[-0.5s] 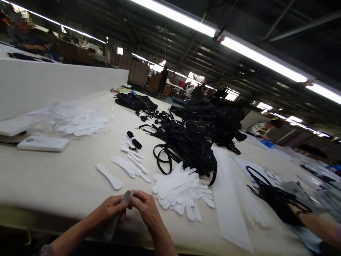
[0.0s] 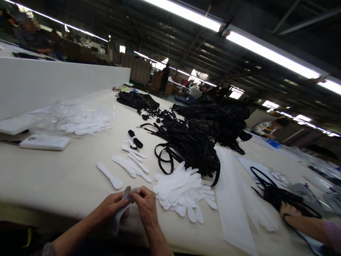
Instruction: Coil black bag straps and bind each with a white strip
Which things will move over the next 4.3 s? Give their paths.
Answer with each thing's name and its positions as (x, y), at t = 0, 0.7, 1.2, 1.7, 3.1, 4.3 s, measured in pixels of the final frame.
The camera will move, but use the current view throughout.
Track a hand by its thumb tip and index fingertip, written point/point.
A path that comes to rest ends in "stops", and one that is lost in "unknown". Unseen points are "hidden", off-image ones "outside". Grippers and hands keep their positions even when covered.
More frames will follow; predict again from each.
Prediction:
thin stack of white strips: (120, 210) (113, 198) (118, 208) (118, 203) (122, 198) (119, 199)
white strip: (126, 206) (159, 190) hidden hidden hidden hidden
left hand: (131, 198)/(131, 204) (122, 184)/(123, 189) (128, 191)/(129, 199) (126, 190)/(127, 197) (128, 191)/(127, 194) (127, 190)/(125, 196)
right hand: (131, 193)/(132, 196) (165, 176)/(163, 175) (148, 183)/(147, 177) (158, 179)/(158, 184) (132, 183)/(133, 190) (166, 177)/(166, 169)

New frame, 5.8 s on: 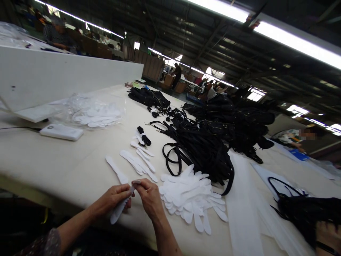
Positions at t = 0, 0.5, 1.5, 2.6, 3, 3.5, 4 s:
thin stack of white strips: (122, 204) (126, 186) (131, 210) hidden hidden hidden hidden
thick stack of white strips: (117, 171) (117, 171) (117, 171) (109, 171) (126, 185) (132, 182) (140, 197)
left hand: (133, 191)/(133, 196) (129, 181)/(130, 187) (132, 203)/(130, 209) (113, 175)/(120, 172) (128, 190)/(137, 187) (136, 182)/(140, 177) (138, 200)/(139, 202)
right hand: (135, 183)/(130, 185) (151, 176)/(151, 180) (145, 186)/(144, 190) (137, 189)/(133, 183) (138, 192)/(137, 186) (126, 202)/(125, 200) (139, 191)/(136, 181)

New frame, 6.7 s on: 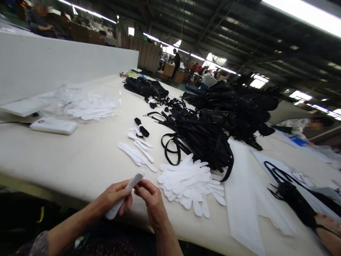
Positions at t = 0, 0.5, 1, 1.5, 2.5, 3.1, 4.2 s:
thick stack of white strips: (125, 196) (129, 199) (129, 194) (126, 190) (127, 194) (128, 186) (127, 192)
white strip: hidden hidden (139, 189) (181, 173) hidden hidden hidden
left hand: (133, 187)/(139, 186) (137, 195)/(138, 195) (137, 187)/(137, 186) (134, 182)/(133, 187) (137, 186)/(138, 189) (136, 181)/(137, 182) (135, 181)/(134, 187)
right hand: (139, 187)/(135, 179) (140, 185)/(139, 189) (142, 183)/(141, 186) (185, 173)/(189, 165) (140, 183)/(142, 189) (146, 181)/(143, 181) (182, 172)/(186, 162)

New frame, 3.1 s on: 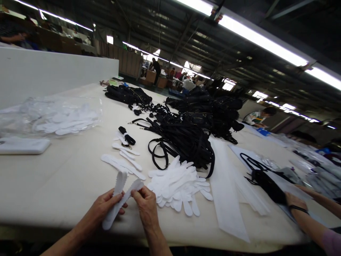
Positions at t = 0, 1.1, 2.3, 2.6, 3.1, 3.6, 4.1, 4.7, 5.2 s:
thick stack of white strips: (115, 199) (115, 206) (111, 206) (113, 203) (114, 201) (108, 199) (112, 208) (112, 204) (114, 207)
white strip: hidden hidden hidden hidden (123, 191) (163, 176) hidden hidden hidden
left hand: (124, 192)/(125, 194) (122, 193)/(122, 199) (121, 194)/(123, 199) (123, 194)/(125, 198) (121, 190)/(124, 190) (114, 189)/(118, 194) (120, 197)/(123, 202) (122, 191)/(125, 192) (125, 194)/(125, 196)
right hand: (134, 190)/(131, 191) (168, 175)/(172, 165) (124, 187)/(119, 191) (126, 186)/(129, 193) (129, 185)/(129, 190) (171, 168)/(173, 167) (122, 187)/(117, 192) (130, 186)/(130, 191) (128, 188)/(131, 196)

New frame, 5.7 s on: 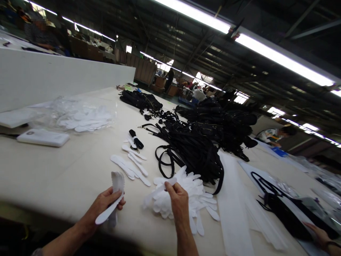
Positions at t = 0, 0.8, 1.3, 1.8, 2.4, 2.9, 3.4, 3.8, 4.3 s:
thick stack of white strips: (115, 200) (118, 216) (117, 209) (119, 208) (116, 209) (116, 212) (121, 209) (123, 204) (118, 202)
left hand: (124, 189)/(124, 193) (129, 201)/(129, 202) (128, 199)/(125, 205) (129, 199)/(129, 202) (129, 199)/(127, 204) (128, 203)/(127, 206) (128, 204)/(129, 205) (133, 197)/(132, 203) (129, 192)/(130, 195)
right hand: (168, 180)/(167, 190) (134, 195)/(129, 198) (160, 185)/(159, 190) (141, 192)/(140, 185) (176, 177)/(175, 181) (133, 197)/(128, 192) (131, 195)/(132, 200) (134, 191)/(135, 197) (133, 190)/(133, 195)

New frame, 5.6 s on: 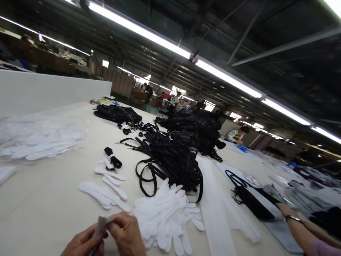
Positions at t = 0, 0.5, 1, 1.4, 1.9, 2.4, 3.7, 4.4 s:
thick stack of white strips: (97, 236) (92, 230) (90, 237) (88, 245) (92, 245) (91, 237) (84, 232) (92, 255)
white strip: hidden (109, 230) (133, 217) hidden hidden hidden hidden hidden
white strip: hidden hidden hidden hidden hidden (103, 232) (138, 216) hidden
right hand: (109, 225)/(101, 230) (119, 216)/(118, 220) (145, 200)/(144, 205) (140, 205)/(139, 195) (110, 215)/(109, 222) (113, 215)/(117, 223) (144, 203)/(146, 213) (110, 222)/(104, 228)

